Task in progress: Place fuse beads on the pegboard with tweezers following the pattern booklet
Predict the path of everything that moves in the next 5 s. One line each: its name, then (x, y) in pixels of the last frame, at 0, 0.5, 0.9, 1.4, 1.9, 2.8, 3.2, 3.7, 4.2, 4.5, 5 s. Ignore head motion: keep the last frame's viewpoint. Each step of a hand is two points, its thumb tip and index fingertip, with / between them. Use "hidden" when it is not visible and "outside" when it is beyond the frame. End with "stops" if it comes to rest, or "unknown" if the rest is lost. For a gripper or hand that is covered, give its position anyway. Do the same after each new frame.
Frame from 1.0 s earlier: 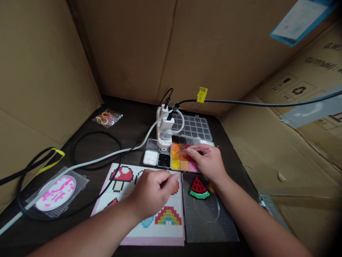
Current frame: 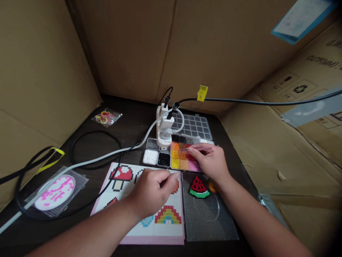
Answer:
pink tweezers: (194, 148) (195, 148) (194, 148) (228, 149) (248, 193) (244, 192) (241, 167) (192, 150) (195, 148) (194, 148) (190, 142)
left hand: (176, 176)/(167, 194) (176, 175)/(166, 193) (177, 175)/(166, 194) (176, 175)/(160, 189) (176, 175)/(163, 193) (177, 175)/(165, 194) (176, 175)/(160, 189) (176, 175)/(167, 193) stops
right hand: (187, 148)/(189, 148) (188, 147)/(190, 148) (188, 147)/(189, 149) (219, 145)/(218, 146) (245, 190)/(241, 191) (237, 187)/(234, 187) (233, 166)/(231, 164) (183, 149)/(185, 150) (187, 147)/(189, 147) (186, 147)/(187, 147) (183, 140)/(184, 141)

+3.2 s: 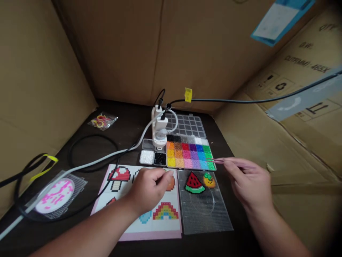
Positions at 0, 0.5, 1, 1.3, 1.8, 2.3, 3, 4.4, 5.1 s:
pink tweezers: (231, 162) (185, 149) (188, 146) (187, 147) (183, 141) (173, 144) (174, 146) (178, 144) (219, 154)
left hand: (171, 173)/(156, 187) (171, 172)/(163, 191) (171, 172)/(162, 191) (172, 173)/(162, 191) (171, 173)/(163, 191) (170, 172)/(163, 190) stops
right hand: (223, 161)/(222, 160) (177, 148)/(179, 149) (181, 146)/(183, 146) (180, 146)/(181, 146) (177, 139)/(178, 140) (166, 144)/(166, 146) (168, 146)/(168, 148) (170, 144)/(171, 145) (209, 153)/(209, 153)

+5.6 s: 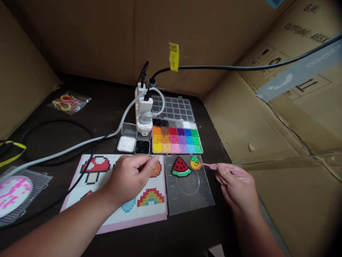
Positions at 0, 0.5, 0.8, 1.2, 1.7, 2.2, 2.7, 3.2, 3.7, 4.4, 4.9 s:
pink tweezers: (222, 168) (218, 166) (218, 165) (219, 166) (211, 180) (183, 167) (182, 166) (185, 162) (184, 161) (190, 159) (223, 167)
left hand: (156, 159)/(143, 177) (156, 160)/(141, 177) (156, 160)/(141, 176) (156, 159)/(144, 178) (157, 160)/(155, 171) (155, 159)/(156, 172) (155, 157)/(152, 174) (154, 157)/(150, 177) (155, 158)/(151, 177) (155, 158)/(151, 176) (155, 158)/(153, 174)
right hand: (217, 165)/(215, 166) (214, 163)/(213, 164) (214, 163)/(213, 164) (214, 163)/(213, 164) (197, 181)/(197, 178) (177, 170)/(177, 166) (176, 169)/(176, 166) (177, 162)/(176, 163) (177, 161)/(176, 160) (184, 158)/(185, 158) (223, 166)/(222, 165)

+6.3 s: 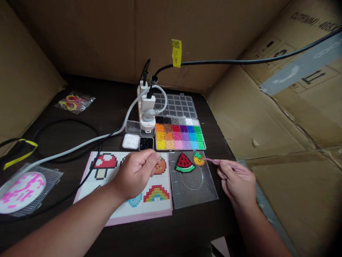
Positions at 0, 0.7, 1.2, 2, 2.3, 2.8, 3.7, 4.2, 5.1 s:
pink tweezers: (223, 164) (224, 163) (228, 151) (222, 150) (196, 131) (177, 128) (179, 128) (177, 128) (176, 130)
left hand: (159, 153)/(157, 169) (159, 153)/(157, 169) (157, 150)/(154, 167) (157, 150)/(156, 166) (158, 152)/(152, 168) (159, 154)/(147, 169) stops
right hand: (220, 161)/(220, 161) (221, 161)/(220, 160) (223, 150)/(222, 148) (218, 150)/(216, 147) (185, 132)/(185, 132) (169, 127)/(171, 129) (172, 126)/(173, 128) (169, 128)/(171, 129) (168, 129)/(170, 130)

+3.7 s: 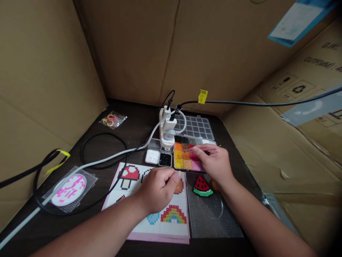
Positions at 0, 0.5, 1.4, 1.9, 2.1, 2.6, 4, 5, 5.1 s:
pink tweezers: (198, 149) (197, 149) (196, 151) (198, 148) (199, 148) (199, 148) (247, 190) stops
right hand: (192, 147)/(192, 148) (189, 149)/(190, 149) (188, 149)/(189, 150) (191, 147)/(192, 148) (191, 147)/(191, 149) (192, 146)/(193, 148) (242, 187)/(240, 187) stops

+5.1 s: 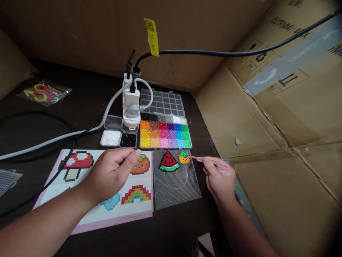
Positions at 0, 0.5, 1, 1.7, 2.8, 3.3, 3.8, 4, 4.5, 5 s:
pink tweezers: (207, 160) (207, 161) (208, 161) (208, 160) (209, 161) (204, 126) (162, 128) (161, 129) (160, 126) (162, 126)
right hand: (204, 158)/(202, 158) (203, 158)/(201, 158) (204, 159)/(202, 159) (204, 159)/(202, 158) (204, 158)/(203, 158) (195, 125)/(194, 126) (154, 127)/(156, 128) (152, 127)/(155, 129) (153, 124)/(155, 126) (153, 124)/(156, 126)

